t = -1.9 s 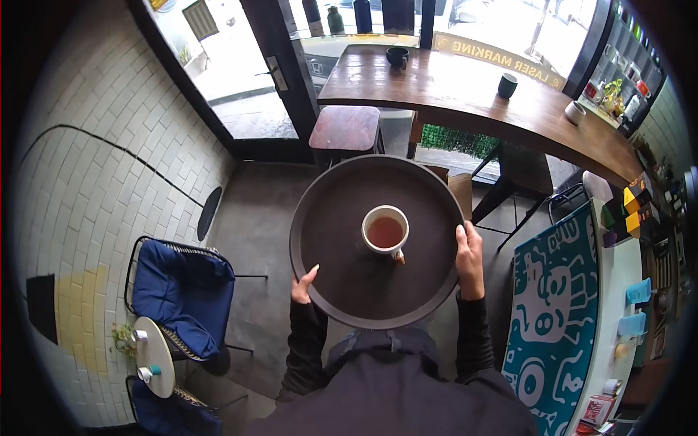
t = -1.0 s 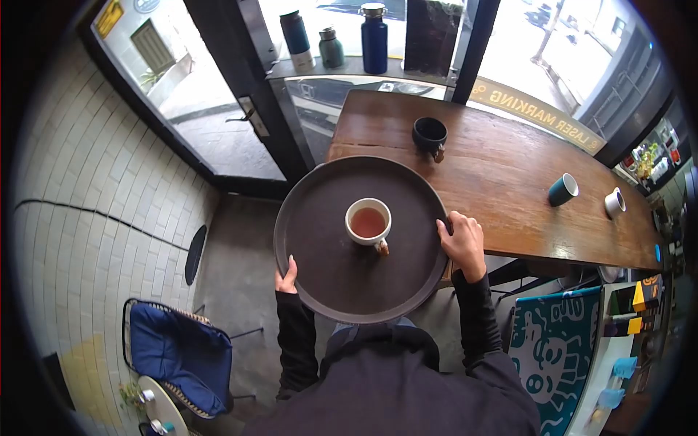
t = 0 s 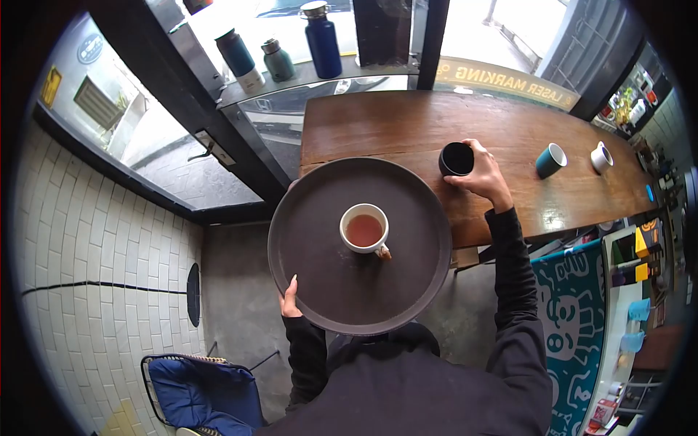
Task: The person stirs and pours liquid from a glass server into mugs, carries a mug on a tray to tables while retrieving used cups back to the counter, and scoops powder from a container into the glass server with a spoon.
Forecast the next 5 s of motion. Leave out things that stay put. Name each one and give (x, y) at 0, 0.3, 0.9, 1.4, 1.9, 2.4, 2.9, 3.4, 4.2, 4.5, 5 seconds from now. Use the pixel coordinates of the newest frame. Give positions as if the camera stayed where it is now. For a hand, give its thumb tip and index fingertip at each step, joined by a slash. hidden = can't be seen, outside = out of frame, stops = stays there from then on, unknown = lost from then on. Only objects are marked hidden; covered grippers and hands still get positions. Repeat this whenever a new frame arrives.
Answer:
round brown tray: (360, 245) (363, 244) (363, 245) (363, 244) (363, 243) (365, 243) (373, 253) (373, 269) (288, 362) (309, 361) (345, 368)
white mug of tea: (363, 229) (364, 226) (363, 229) (400, 143) (405, 137) (409, 141) stops
black mug: (456, 160) (481, 172) (485, 174) (485, 174) (485, 174) (485, 174) (487, 176) (462, 220) (248, 392) (259, 376) (319, 291)
left hand: (290, 281)/(291, 269) (294, 279)/(297, 268) (296, 282)/(298, 271) (296, 282)/(296, 269) (292, 280)/(301, 268) (291, 280)/(303, 266) (302, 296)/(312, 279) (313, 323)/(326, 312) (271, 410)/(287, 398) (295, 408)/(306, 404) (326, 401)/(339, 400)
right hand: (450, 175)/(463, 144) (471, 186)/(487, 154) (358, 259)/(361, 201) (398, 164)/(400, 124) (402, 155)/(404, 120) (508, 157)/(513, 162) (493, 188)/(484, 202) (479, 226)/(472, 242) (286, 380)/(297, 386) (293, 369)/(301, 375) (342, 289)/(344, 294)

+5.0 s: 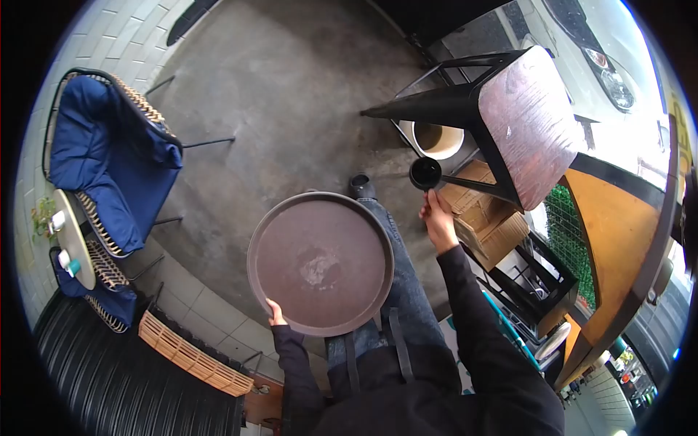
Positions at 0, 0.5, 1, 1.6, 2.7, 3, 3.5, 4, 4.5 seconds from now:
round brown tray: (321, 264) (360, 262) (364, 256) hidden (303, 424) outside outside outside outside
black mug: (425, 173) (443, 142) (465, 141) (372, 244) (309, 433) outside outside outside outside
left hand: (267, 295)/(278, 293) (312, 295)/(322, 293) (318, 294)/(328, 292) unknown
right hand: (433, 190)/(426, 196) (443, 144)/(447, 149) (459, 150)/(463, 154) (399, 248)/(401, 257) outside outside outside outside outside

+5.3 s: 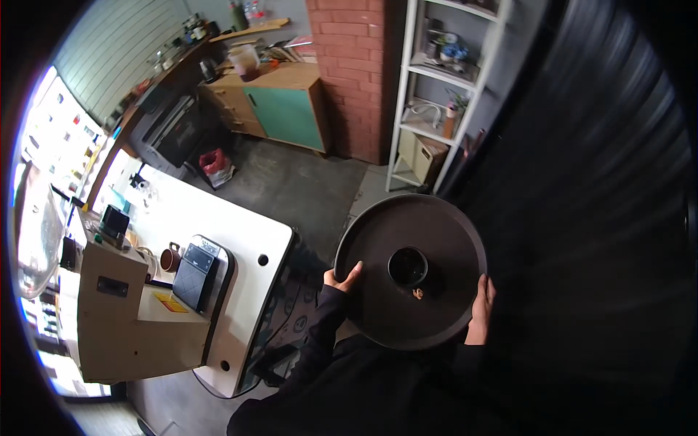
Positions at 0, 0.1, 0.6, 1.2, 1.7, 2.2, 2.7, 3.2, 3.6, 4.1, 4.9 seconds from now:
round brown tray: (410, 271) (409, 244) (361, 153) (294, 98) (275, 87) (277, 83) (282, 81) (284, 76) (284, 76) hidden hidden
black mug: (408, 267) (406, 239) (355, 150) (289, 99) (272, 87) (274, 82) (276, 75) (280, 71) (249, 83) (181, 151) (181, 226)
left hand: (361, 264)/(358, 273) (361, 240)/(358, 251) (322, 167)/(323, 179) (264, 117)/(267, 125) (251, 99)/(255, 105) (257, 95)/(262, 101) (263, 93)/(265, 100) (266, 93)/(264, 101) (233, 108)/(235, 111) (192, 159)/(190, 163) (190, 220)/(193, 236)
right hand: (484, 275)/(484, 274) (480, 240)/(481, 242) (409, 124)/(408, 129) (331, 76)/(329, 82) (301, 72)/(304, 76) (300, 68)/(303, 70) (293, 67)/(296, 64) (285, 70)/(284, 74) (256, 78)/(258, 81) (185, 138)/(190, 139) (172, 212)/(179, 208)

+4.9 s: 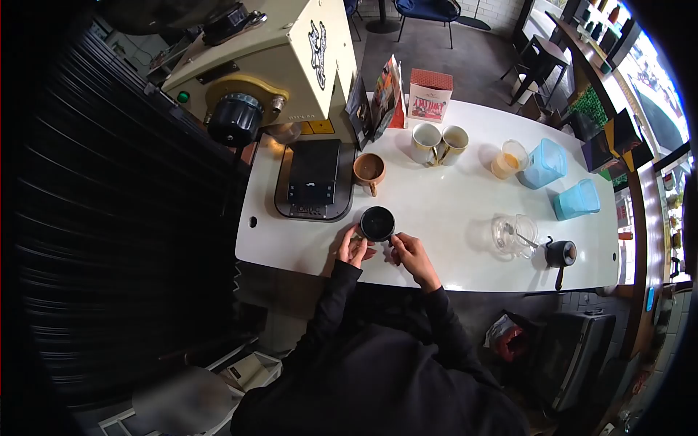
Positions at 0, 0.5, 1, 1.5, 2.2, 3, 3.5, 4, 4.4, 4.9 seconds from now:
black mug: (376, 225) (368, 208) (365, 202) stops
pale grey mug with gold handle: (425, 142) (425, 142) (425, 142) (425, 142) (425, 142) (427, 152) (435, 199) (437, 214) stops
beige mug with gold handle: (453, 144) (453, 144) (453, 144) (453, 144) (453, 144) (453, 153) (465, 204) (468, 223) stops
left hand: (365, 239)/(356, 221) (360, 229)/(349, 212) (358, 225)/(344, 204) (355, 220)/(347, 204) (436, 184)/(429, 171) (437, 173)/(434, 177) (437, 222)/(434, 228) (434, 236)/(428, 240) (428, 205)/(420, 201) (488, 172)/(487, 165)
right hand: (394, 236)/(390, 247) (385, 221)/(381, 232) (378, 217)/(376, 226) (378, 218)/(378, 221) (456, 194)/(453, 188) (449, 173)/(451, 176) (465, 229)/(467, 228) (478, 250)/(480, 249) (536, 258)/(538, 261) (535, 245)/(536, 256)

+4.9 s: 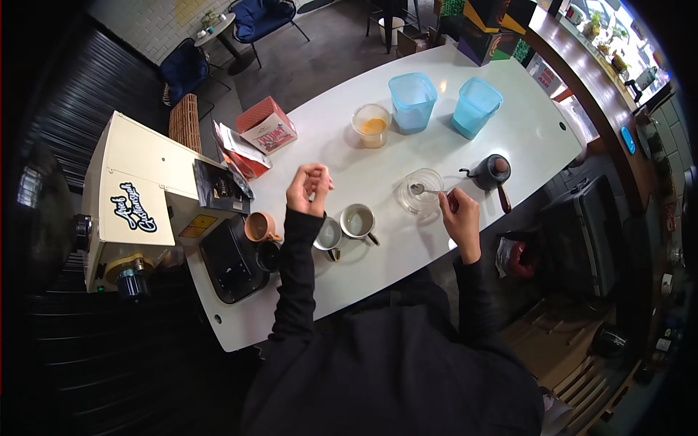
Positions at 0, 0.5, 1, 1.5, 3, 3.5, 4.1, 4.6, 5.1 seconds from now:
clear cup of orange powder: (372, 125) (372, 125) (375, 128) (382, 136) (379, 127) (381, 108) stops
blue container of pink powder: (412, 102) (412, 102) (412, 102) (412, 102) (412, 102) (420, 109) (425, 121) (433, 122) (436, 122)
long metal spoon: hidden hidden hidden (494, 101) (432, 108) (432, 116) (434, 114) (440, 121) (440, 120)
left hand: (326, 175)/(324, 168) (375, 125)/(357, 95) (387, 141)/(376, 104) (389, 151)/(384, 114) (386, 144)/(377, 108) (417, 139)/(404, 84) (422, 139)/(414, 94) (433, 140)/(426, 98) (435, 141)/(430, 100)
right hand: (441, 195)/(451, 204) (466, 171)/(476, 176) (493, 110)/(499, 101) (510, 100)/(507, 95) (460, 124)/(452, 112) (455, 137)/(447, 122) (456, 135)/(451, 120) (444, 140)/(442, 126) (441, 141)/(440, 127)

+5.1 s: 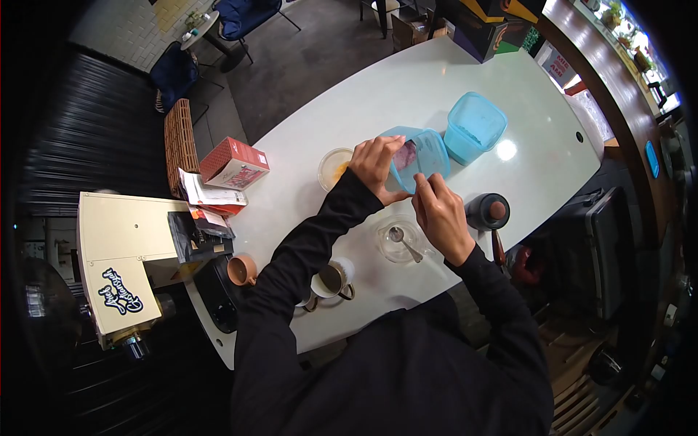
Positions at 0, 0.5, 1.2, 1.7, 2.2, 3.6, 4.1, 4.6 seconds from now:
left hand: (413, 190)/(403, 140) (416, 190)/(403, 141) (412, 189)/(394, 138) (408, 189)/(388, 137) (407, 190)/(389, 137) (407, 189)/(388, 138) stops
right hand: (418, 194)/(416, 178) (431, 185)/(430, 178) (439, 187)/(438, 179) (437, 186)/(437, 176) (439, 182)/(438, 173) (441, 173)/(433, 169) (432, 171)/(427, 165) (428, 169)/(421, 166)

